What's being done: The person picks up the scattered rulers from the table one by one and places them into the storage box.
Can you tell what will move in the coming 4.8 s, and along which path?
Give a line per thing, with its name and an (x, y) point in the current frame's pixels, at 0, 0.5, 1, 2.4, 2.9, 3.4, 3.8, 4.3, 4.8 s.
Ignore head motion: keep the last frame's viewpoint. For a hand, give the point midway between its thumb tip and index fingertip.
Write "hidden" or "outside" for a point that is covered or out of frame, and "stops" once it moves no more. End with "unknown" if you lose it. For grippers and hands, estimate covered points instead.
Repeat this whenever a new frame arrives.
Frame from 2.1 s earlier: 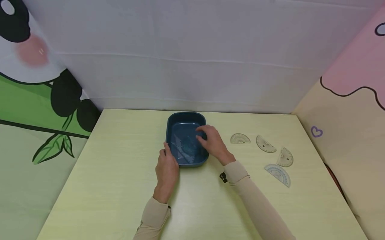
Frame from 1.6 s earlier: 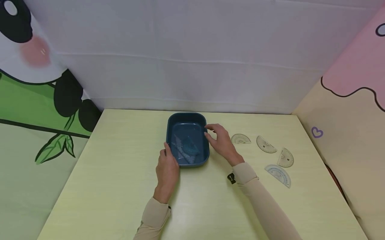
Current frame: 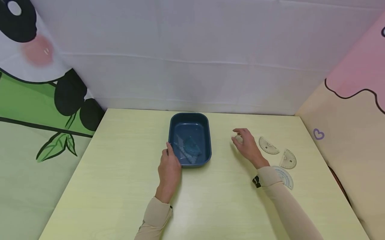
small clear plastic protractor: (239, 139) (239, 139) (239, 139) (241, 136) (242, 136) (242, 136) (241, 135) (235, 133) (228, 130)
right hand: (227, 134) (234, 131) (237, 132) (237, 136) (238, 136) (240, 135) (241, 134) (235, 130) (227, 128)

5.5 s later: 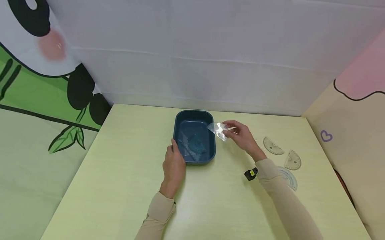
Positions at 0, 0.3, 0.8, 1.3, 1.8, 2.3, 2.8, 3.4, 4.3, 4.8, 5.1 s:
small clear plastic protractor: (217, 130) (211, 131) (202, 135) (197, 140) (193, 146) (191, 151) (189, 154) (190, 155) stops
right hand: (218, 128) (212, 128) (202, 132) (196, 137) (189, 143) (187, 147) (187, 150) (188, 151) (194, 144) (201, 142) (207, 139)

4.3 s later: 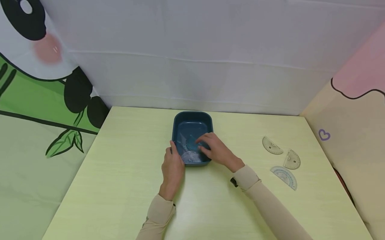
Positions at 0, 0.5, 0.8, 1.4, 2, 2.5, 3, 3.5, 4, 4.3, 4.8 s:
right hand: (192, 146) (200, 143) (205, 140) (218, 139) (229, 139) (238, 139) (244, 139) (250, 140) (256, 142) (260, 142) (263, 144)

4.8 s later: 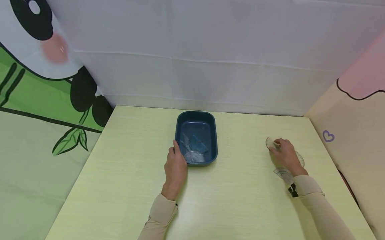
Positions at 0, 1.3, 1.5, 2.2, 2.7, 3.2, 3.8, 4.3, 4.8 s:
clear protractor with dark markings: (273, 145) (275, 146) (275, 146) (276, 147) (276, 148) (275, 148) (272, 146) (264, 143) (258, 140)
right hand: (266, 144) (268, 146) (269, 146) (268, 146) (270, 144) (272, 143) (269, 140) (263, 136) (257, 133)

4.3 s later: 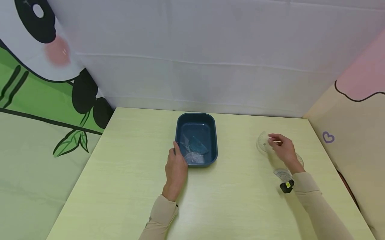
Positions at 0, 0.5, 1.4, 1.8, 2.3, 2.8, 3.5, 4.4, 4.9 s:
clear protractor with dark markings: (263, 142) (258, 139) (246, 134) (241, 132) (232, 131) (225, 131) (212, 133) (200, 137) (195, 139)
right hand: (263, 137) (257, 135) (245, 131) (240, 130) (231, 128) (224, 129) (211, 130) (198, 133) (192, 135)

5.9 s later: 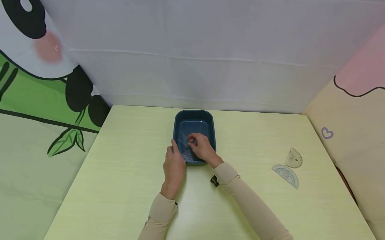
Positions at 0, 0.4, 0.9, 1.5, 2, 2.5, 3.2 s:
right hand: (183, 141) (182, 143) (182, 145) (186, 142) (188, 141) (191, 140) (202, 137)

